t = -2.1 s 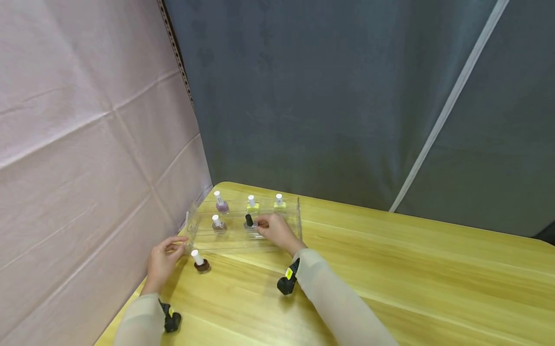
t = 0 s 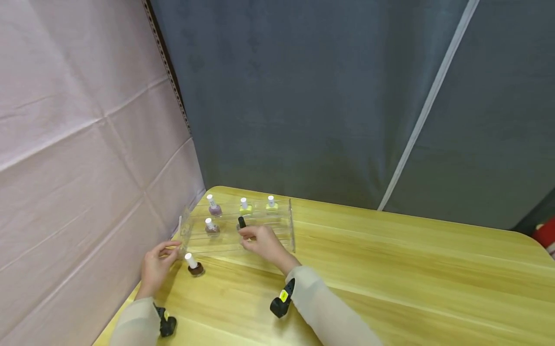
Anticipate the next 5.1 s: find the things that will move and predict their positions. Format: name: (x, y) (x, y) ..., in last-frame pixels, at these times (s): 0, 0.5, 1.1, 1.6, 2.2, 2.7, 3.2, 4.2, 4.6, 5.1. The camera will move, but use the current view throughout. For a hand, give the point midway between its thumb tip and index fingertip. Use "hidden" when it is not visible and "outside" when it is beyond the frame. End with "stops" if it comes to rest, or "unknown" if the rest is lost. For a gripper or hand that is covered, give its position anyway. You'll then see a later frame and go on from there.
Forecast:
right hand: (237, 239) (232, 245) (227, 249) (216, 257) (203, 262) (196, 262) (195, 264) (192, 268) (191, 268) (194, 264)

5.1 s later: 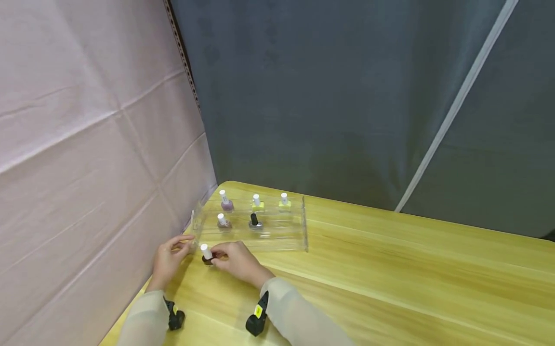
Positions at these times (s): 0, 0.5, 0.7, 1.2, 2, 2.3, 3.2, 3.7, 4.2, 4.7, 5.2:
dark red nail polish bottle with white cap: (208, 257) (213, 253) (216, 253) (226, 249) (254, 241) (261, 237) (281, 220) stops
right hand: (206, 260) (211, 258) (215, 257) (224, 254) (250, 244) (259, 240) (278, 223) (279, 219) (279, 223) stops

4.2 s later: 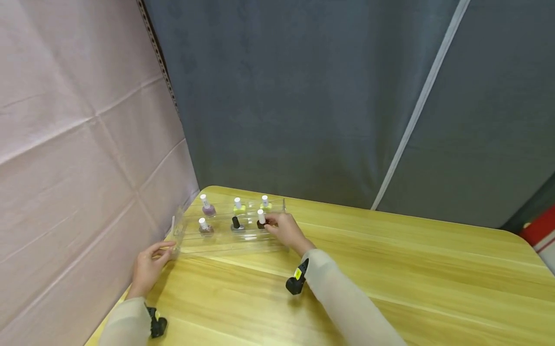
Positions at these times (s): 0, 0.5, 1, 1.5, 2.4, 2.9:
right hand: (261, 225) (261, 225) (261, 225) (263, 222) (280, 227) (299, 233)

